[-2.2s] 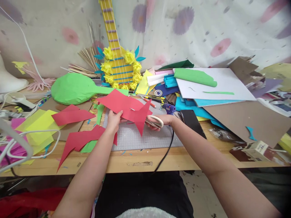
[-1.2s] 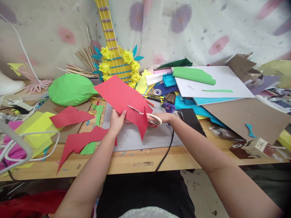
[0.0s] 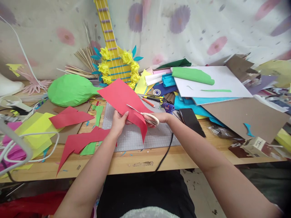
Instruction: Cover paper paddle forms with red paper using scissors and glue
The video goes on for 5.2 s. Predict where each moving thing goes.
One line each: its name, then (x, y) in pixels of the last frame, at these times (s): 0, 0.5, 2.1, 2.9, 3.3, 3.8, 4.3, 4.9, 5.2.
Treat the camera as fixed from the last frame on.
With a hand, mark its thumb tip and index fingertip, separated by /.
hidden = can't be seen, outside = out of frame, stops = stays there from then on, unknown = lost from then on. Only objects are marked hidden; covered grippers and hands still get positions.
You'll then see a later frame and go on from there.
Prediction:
red paper piece with flared end: (125, 104) (124, 104) (133, 110) (133, 114) stops

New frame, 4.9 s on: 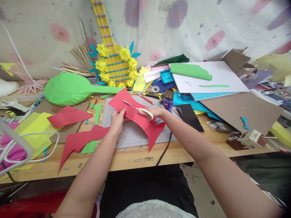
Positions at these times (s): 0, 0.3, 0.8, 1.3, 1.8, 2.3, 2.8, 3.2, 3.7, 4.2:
white-handled scissors: (139, 110) (139, 110) (142, 113) (143, 115) (143, 114) (142, 113) (142, 113) (142, 112) (141, 112) (140, 110)
red paper piece with flared end: (134, 111) (133, 113) (127, 114) (128, 110) stops
left hand: (127, 108)/(126, 108) (125, 108)/(124, 108) (116, 99)/(117, 99) (125, 109)/(123, 109) (129, 108)/(128, 108) (129, 108)/(128, 107) (129, 109)/(128, 108) stops
right hand: (135, 113)/(142, 117) (134, 114)/(142, 116) (141, 113)/(144, 121) (142, 114)/(143, 124) (141, 113)/(142, 123) (140, 113)/(142, 123) (141, 114)/(142, 122) (141, 115)/(144, 121) (141, 115)/(145, 119) (139, 113)/(144, 117)

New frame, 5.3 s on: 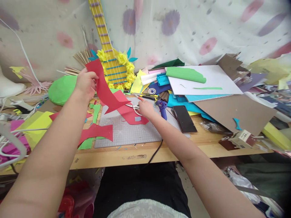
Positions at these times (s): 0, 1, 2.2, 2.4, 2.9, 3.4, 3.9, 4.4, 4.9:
white-handled scissors: (135, 107) (128, 108) (128, 108) (128, 108) (128, 108) (128, 108) (128, 108) (128, 108) hidden
red paper piece with flared end: (128, 111) (136, 109) (137, 107) (138, 107) (136, 108) (140, 112) (141, 111) (144, 114) (127, 112)
long red paper offcut: (103, 87) hidden (93, 113) (93, 113) (93, 113) (93, 113) (93, 113) hidden hidden
green and red paper paddle: (65, 90) (73, 90) (79, 89) (73, 90) (73, 83) (77, 57) (92, 95) (83, 125) (80, 123)
left hand: (100, 79)/(96, 67) (102, 93)/(104, 88) (80, 90)/(78, 88) (100, 95)/(102, 90) (95, 79)/(94, 69) (112, 60)/(116, 44) (116, 70)/(124, 57) (114, 107)/(121, 103) unknown
right hand: (138, 109)/(137, 106) (141, 102)/(141, 100) (142, 102)/(143, 101) (142, 102)/(143, 101) (140, 102)/(141, 102) (140, 102)/(140, 100) (143, 102)/(141, 99) (145, 100)/(142, 100) (136, 106)/(138, 105)

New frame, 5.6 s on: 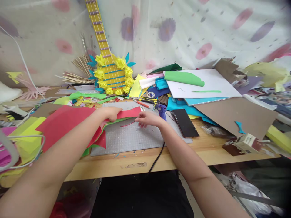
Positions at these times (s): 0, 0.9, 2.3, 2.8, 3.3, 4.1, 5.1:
red paper piece with flared end: (125, 114) (126, 115) (128, 114) (128, 114) (127, 114) (114, 119) (115, 118)
green and red paper paddle: (72, 125) (74, 130) (74, 130) (74, 131) (74, 131) (70, 130) (68, 131)
left hand: (111, 120)/(122, 110) (127, 119)/(124, 111) (128, 118)/(127, 111) (127, 118)/(126, 111) (128, 118)/(126, 111) (97, 111)/(89, 108) (105, 118)/(102, 110)
right hand: (134, 120)/(138, 121) (143, 119)/(139, 109) (141, 112)/(142, 107) (141, 112)/(142, 107) (135, 115)/(135, 107) (134, 117)/(133, 110) (133, 119)/(133, 110)

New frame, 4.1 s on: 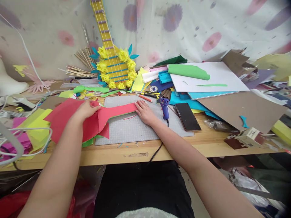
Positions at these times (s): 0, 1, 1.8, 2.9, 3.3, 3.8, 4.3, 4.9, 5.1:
red paper piece with flared end: (116, 111) (118, 111) (117, 104) (118, 112) (117, 112) (117, 112) (116, 112) (119, 110) (118, 110)
left hand: (100, 104)/(92, 101) (108, 111)/(105, 103) (98, 109)/(101, 106) (105, 114)/(102, 107) (103, 114)/(94, 101) (101, 109)/(91, 101) (97, 108)/(96, 102) (97, 109)/(100, 101) (101, 110)/(101, 103)
right hand: (136, 110)/(135, 104) (135, 112)/(135, 104) (139, 98)/(136, 97) (139, 111)/(136, 105) (140, 110)/(135, 105) (140, 109)/(133, 105) (136, 112)/(135, 104) (139, 103)/(140, 94) (139, 104)/(140, 95)

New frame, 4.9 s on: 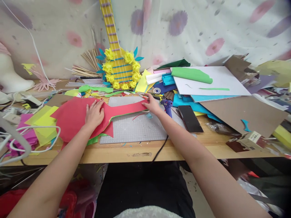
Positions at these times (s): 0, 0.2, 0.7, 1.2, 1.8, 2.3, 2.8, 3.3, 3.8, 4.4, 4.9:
left hand: (102, 108)/(105, 101) (106, 110)/(106, 102) (107, 110)/(106, 102) (107, 110)/(106, 102) (108, 112)/(111, 107) (100, 117)/(107, 111) (105, 126)/(107, 111) (106, 115)/(109, 114) (105, 106)/(110, 109) (110, 110)/(107, 102) (109, 111)/(109, 105)
right hand: (143, 103)/(143, 95) (143, 104)/(143, 96) (144, 105)/(145, 100) (145, 105)/(145, 101) (145, 105)/(143, 103) stops

